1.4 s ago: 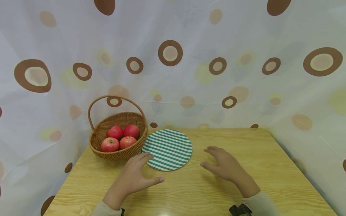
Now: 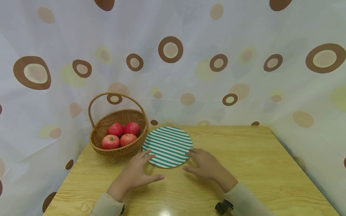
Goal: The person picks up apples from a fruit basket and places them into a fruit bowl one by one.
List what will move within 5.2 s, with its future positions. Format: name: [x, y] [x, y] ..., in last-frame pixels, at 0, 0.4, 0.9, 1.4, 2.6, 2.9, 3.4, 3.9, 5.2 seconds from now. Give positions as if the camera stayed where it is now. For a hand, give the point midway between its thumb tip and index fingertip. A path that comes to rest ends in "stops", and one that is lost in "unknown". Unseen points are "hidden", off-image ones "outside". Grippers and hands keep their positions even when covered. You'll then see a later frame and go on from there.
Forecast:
green and white striped round plate: [168, 147] [168, 147] [168, 147] [168, 147] [168, 147] [168, 147] [168, 147] [168, 147] [173, 152]
left hand: [164, 163] [165, 161] [165, 157] [165, 155] [168, 156] [168, 156] [168, 156] [169, 157] [175, 163]
right hand: [188, 159] [183, 158] [178, 155] [174, 154] [173, 155] [173, 155] [173, 155] [173, 156] [179, 162]

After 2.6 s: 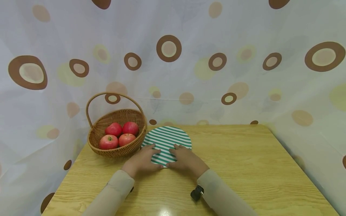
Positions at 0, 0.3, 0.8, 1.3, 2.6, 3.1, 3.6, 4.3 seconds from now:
green and white striped round plate: [167, 147] [167, 147] [167, 147] [167, 147] [172, 152] [175, 154] [177, 156] [181, 159]
left hand: [167, 156] [167, 156] [167, 156] [167, 157] [173, 163] [177, 165] [179, 167] [184, 170]
right hand: [172, 155] [172, 155] [172, 155] [172, 155] [178, 161] [181, 164] [184, 166] unknown

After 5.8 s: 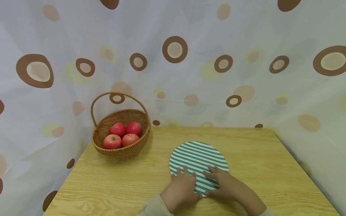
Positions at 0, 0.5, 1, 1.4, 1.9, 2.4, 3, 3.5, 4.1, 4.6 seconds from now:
green and white striped round plate: [199, 168] [206, 172] [211, 174] [216, 177] [219, 178] stops
left hand: [202, 181] [209, 186] [215, 190] [220, 193] [223, 195] [226, 196] unknown
right hand: [206, 180] [213, 184] [219, 187] [224, 190] [227, 191] [230, 192] stops

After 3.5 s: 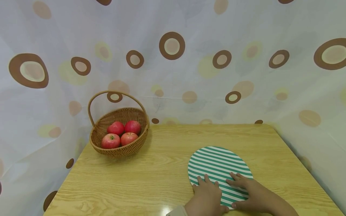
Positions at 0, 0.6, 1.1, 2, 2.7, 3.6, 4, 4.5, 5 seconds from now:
left hand: [225, 193] [225, 194] [226, 196] [226, 195] [222, 196] [210, 186] [198, 177] [184, 173] [174, 169]

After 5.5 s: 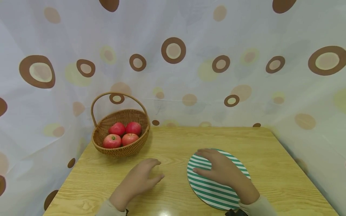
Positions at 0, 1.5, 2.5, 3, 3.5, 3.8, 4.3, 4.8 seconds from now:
left hand: [166, 167] [141, 159] [127, 153] [120, 151] [117, 144] [115, 142] [115, 140] [119, 140]
right hand: [196, 159] [170, 158] [157, 152] [151, 150] [149, 146] [147, 142] [146, 139] [144, 139]

